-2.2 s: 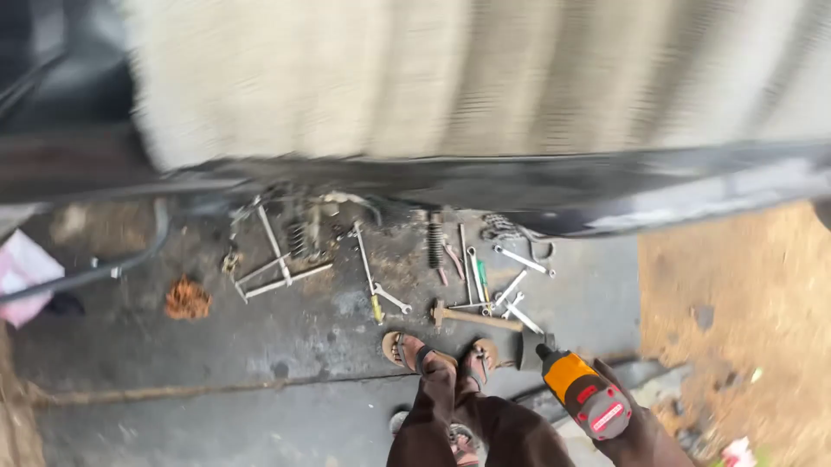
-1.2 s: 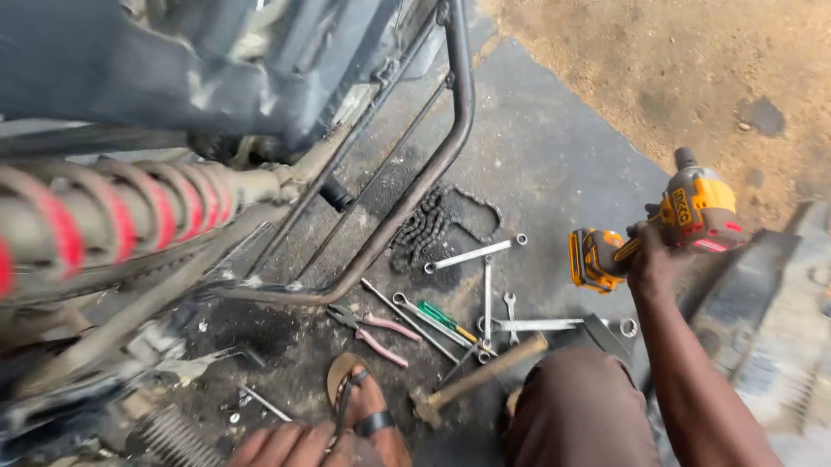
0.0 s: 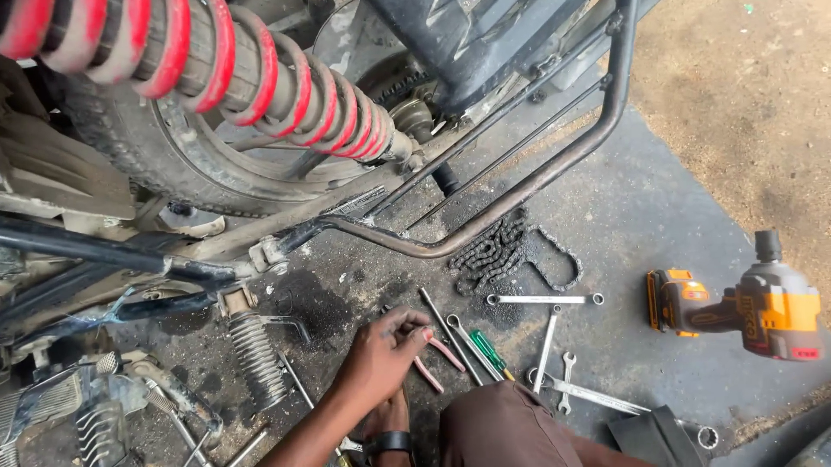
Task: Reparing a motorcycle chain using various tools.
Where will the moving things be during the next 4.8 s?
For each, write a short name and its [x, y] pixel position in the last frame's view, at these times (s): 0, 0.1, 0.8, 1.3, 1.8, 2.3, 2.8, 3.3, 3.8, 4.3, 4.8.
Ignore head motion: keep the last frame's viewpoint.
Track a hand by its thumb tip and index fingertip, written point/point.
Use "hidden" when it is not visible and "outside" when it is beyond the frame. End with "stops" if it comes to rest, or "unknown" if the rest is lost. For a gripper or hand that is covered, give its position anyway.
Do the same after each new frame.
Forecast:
wooden-handled hammer: [506, 373] [503, 372] [508, 270] [556, 297] [534, 295] [483, 264] [485, 300] [459, 293] [494, 268] [489, 274] [423, 314]
left hand: [423, 336]/[423, 330] [416, 326]/[417, 320] [396, 204]/[416, 194] [460, 157]/[467, 172] [450, 181]/[463, 192] [390, 259]/[406, 260] [379, 269]/[391, 270] [373, 274]/[385, 277] [381, 273]/[391, 277] [389, 269]/[399, 272] [377, 285]/[389, 290]
right hand: [523, 389]/[530, 354] [526, 363]/[528, 329] [514, 219]/[506, 216] [563, 255]/[555, 250] [555, 260]/[552, 246] [505, 229]/[502, 223] [515, 222]/[498, 227] [495, 237]/[473, 239] [517, 213]/[512, 226] [499, 246]/[505, 242] [443, 279]/[435, 240]

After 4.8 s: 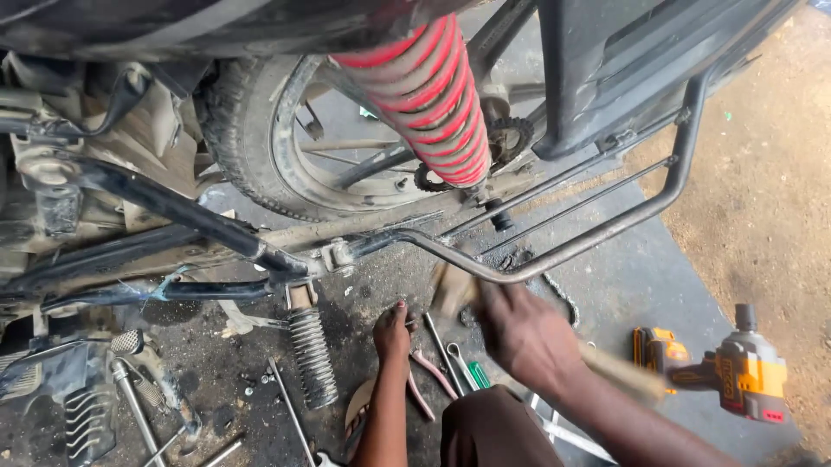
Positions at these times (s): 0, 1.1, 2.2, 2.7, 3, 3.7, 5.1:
wooden-handled hammer: [532, 331] [571, 298] [577, 334] [621, 397] [571, 396] [578, 437] [638, 462]
pink-handled pliers: [425, 376] [425, 376] [425, 376] [425, 376] [425, 376] [425, 376] [661, 306]
left hand: [401, 300]/[410, 307] [434, 249]/[445, 243] [452, 250]/[465, 249] [519, 187]/[523, 191] [511, 199]/[517, 209] [499, 196]/[497, 202] [488, 274]/[491, 276]
right hand: [498, 303]/[496, 264] [571, 253]/[560, 251] [561, 298]/[551, 309] [618, 376]/[607, 380] [566, 376]/[561, 382] [568, 389]/[576, 383] [580, 344]/[548, 305]

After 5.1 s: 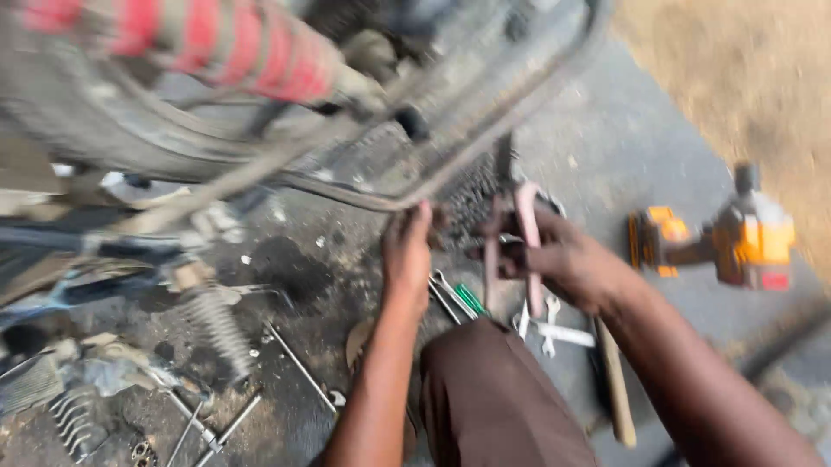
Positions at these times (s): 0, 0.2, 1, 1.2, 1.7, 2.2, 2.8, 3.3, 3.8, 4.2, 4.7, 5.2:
orange cordless impact wrench: [725, 243] [725, 243] [725, 243] [725, 243] [725, 243] [725, 243] [725, 243] [725, 243] [725, 243] [724, 247] [472, 259] [465, 232]
pink-handled pliers: [512, 227] [505, 231] [476, 213] [471, 209] [482, 220] [650, 151] [473, 311] [487, 363] stops
black socket: [412, 123] [412, 123] [409, 121] [402, 124] [417, 130] [541, 59] [430, 300] [416, 333] stops
black socket: [747, 178] [747, 178] [747, 178] [747, 178] [747, 178] [747, 178] [747, 178] [747, 178] [747, 178] [736, 165] [449, 144] [423, 131]
left hand: [423, 209]/[433, 209] [432, 198]/[448, 199] [445, 181]/[460, 187] [470, 173]/[469, 188] [511, 210]/[494, 218] [642, 203]/[600, 152] [364, 152]/[356, 120] unknown
right hand: [524, 268]/[493, 231] [529, 271]/[478, 240] [491, 250]/[456, 228] [484, 244]/[464, 232] [504, 264]/[488, 259] [676, 186]/[624, 163] [494, 330]/[495, 308] [506, 381]/[498, 373] [615, 326]/[630, 314] [683, 242]/[693, 230] [467, 238]/[452, 234] [453, 252]/[440, 251]

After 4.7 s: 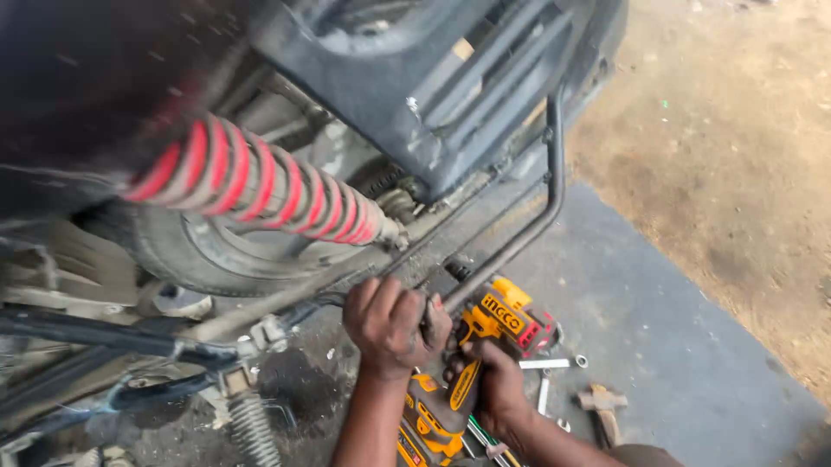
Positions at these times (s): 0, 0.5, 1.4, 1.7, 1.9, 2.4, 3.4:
orange cordless impact wrench: [478, 350] [469, 332] [481, 320] [488, 322] [476, 330] [482, 342] [440, 402]
black socket: [458, 267] [436, 254] [431, 271] [434, 261] [431, 264] [399, 307] [377, 365]
left hand: [435, 292]/[413, 304] [430, 292]/[415, 298] [417, 292]/[402, 304] [419, 294]/[404, 303] [420, 302]/[404, 314] [408, 314]/[418, 309] [373, 297]/[375, 307]
right hand: [471, 335]/[458, 331] [458, 348]/[446, 347] [484, 321]/[480, 305] [459, 349]/[453, 329] [457, 350]/[450, 337] [485, 365]/[475, 342] [447, 456]/[441, 405]

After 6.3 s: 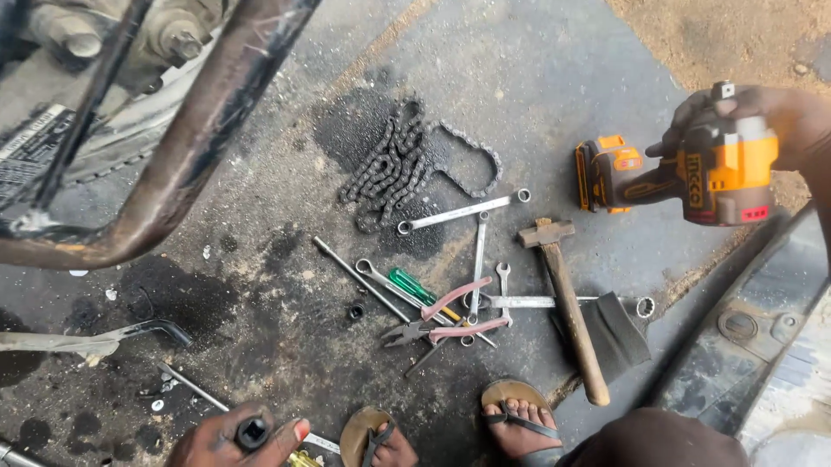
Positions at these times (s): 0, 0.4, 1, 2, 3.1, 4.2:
orange cordless impact wrench: [695, 173] [709, 209] stops
black socket: [253, 432] [305, 342] [317, 225] [258, 115] [229, 90] [254, 105]
left hand: [293, 420]/[270, 433] [334, 356]/[318, 343] [335, 245]/[308, 210] [230, 121]/[265, 106] [196, 101]/[238, 88] [219, 90]/[262, 89]
right hand: [735, 120]/[690, 132] [772, 204]/[723, 171] [317, 228]/[322, 208] [257, 128]/[279, 89] [274, 131]/[267, 104] [276, 120]/[283, 90]

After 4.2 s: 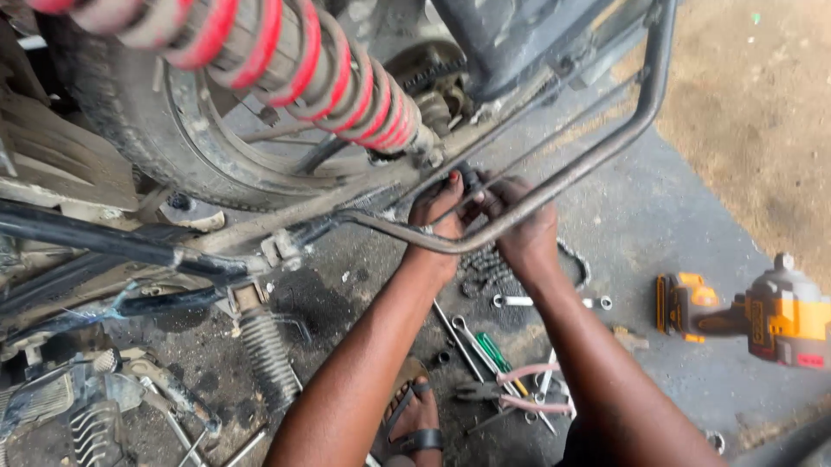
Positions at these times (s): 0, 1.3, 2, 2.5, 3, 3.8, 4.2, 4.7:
wooden-handled hammer: [630, 342] [558, 208] [507, 260] [497, 245] [503, 242] [502, 248] [498, 245] [497, 238]
left hand: [455, 170]/[470, 173] [449, 168]/[468, 167] [458, 187]/[470, 180] [458, 187]/[471, 183] [463, 198]/[467, 188] [456, 183]/[469, 187] stops
right hand: [484, 191]/[488, 176] [513, 233]/[540, 206] [473, 235]/[472, 231] [465, 237]/[470, 228] [471, 236]/[477, 221] [471, 238]/[471, 235] [458, 229]/[466, 207] [459, 225]/[470, 195]

